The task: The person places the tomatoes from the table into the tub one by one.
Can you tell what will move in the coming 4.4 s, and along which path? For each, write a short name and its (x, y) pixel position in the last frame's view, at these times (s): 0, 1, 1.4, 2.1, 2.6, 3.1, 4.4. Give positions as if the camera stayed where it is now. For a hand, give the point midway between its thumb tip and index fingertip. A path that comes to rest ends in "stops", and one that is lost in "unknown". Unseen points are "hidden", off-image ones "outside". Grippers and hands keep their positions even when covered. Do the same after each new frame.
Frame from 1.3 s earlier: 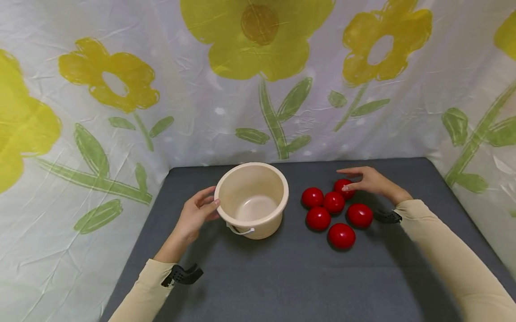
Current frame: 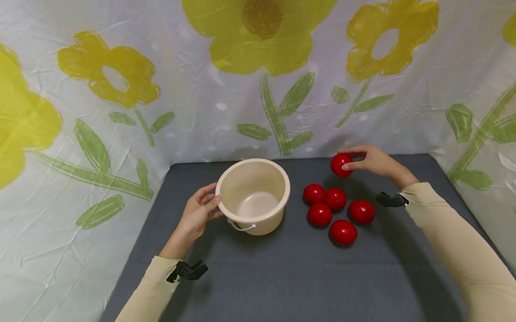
red tomato: (342, 165) (284, 155) (259, 164) (242, 180) (239, 189) (241, 198) (245, 209)
right hand: (335, 161) (278, 149) (251, 158) (231, 174) (227, 184) (229, 193) (232, 194)

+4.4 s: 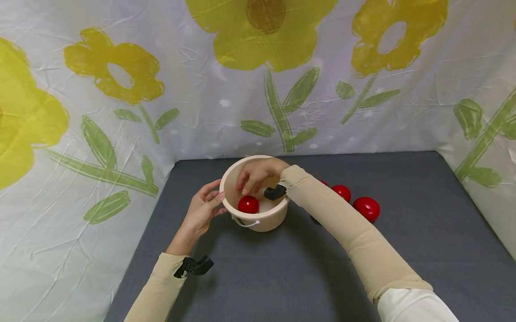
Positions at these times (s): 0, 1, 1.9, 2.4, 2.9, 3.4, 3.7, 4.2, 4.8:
red tomato: (341, 193) (341, 193) (341, 193) (341, 193) (341, 197) (341, 196) (342, 195) (340, 179) (327, 164)
right hand: (236, 191) (264, 153) (329, 174) (333, 185) (332, 190) (333, 190) (335, 188) (333, 171) (320, 156)

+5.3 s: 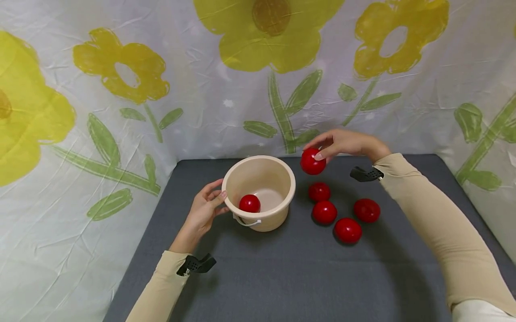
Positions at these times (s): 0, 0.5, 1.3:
red tomato: (313, 161) (296, 161) (271, 166)
right hand: (305, 153) (288, 153) (261, 158)

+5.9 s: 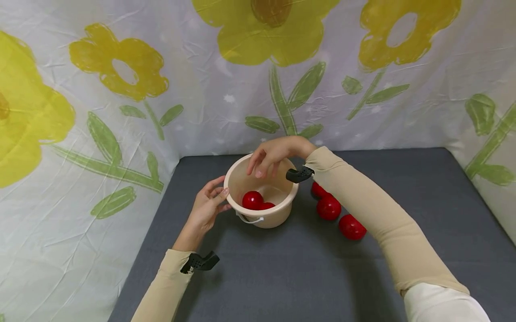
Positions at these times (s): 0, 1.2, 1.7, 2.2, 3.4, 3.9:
red tomato: (318, 191) (318, 191) (318, 191) (324, 188) (314, 157) (293, 146)
right hand: (249, 174) (302, 162) (311, 177) (313, 186) (302, 152) (281, 141)

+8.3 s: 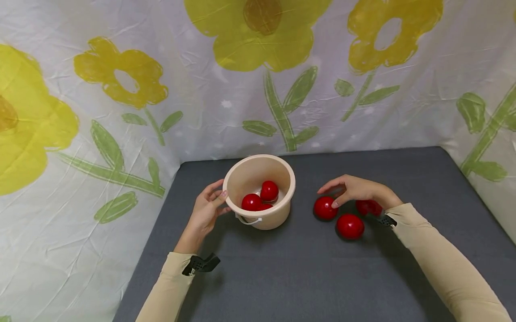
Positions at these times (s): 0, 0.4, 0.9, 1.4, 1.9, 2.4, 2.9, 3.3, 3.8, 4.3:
red tomato: (325, 207) (325, 208) (325, 208) (322, 186) (299, 157) (267, 165) (256, 175) (252, 182) (249, 188) (250, 201)
right hand: (320, 199) (319, 205) (319, 206) (315, 182) (294, 153) (262, 159) (249, 171) (244, 178) (241, 185) (240, 181)

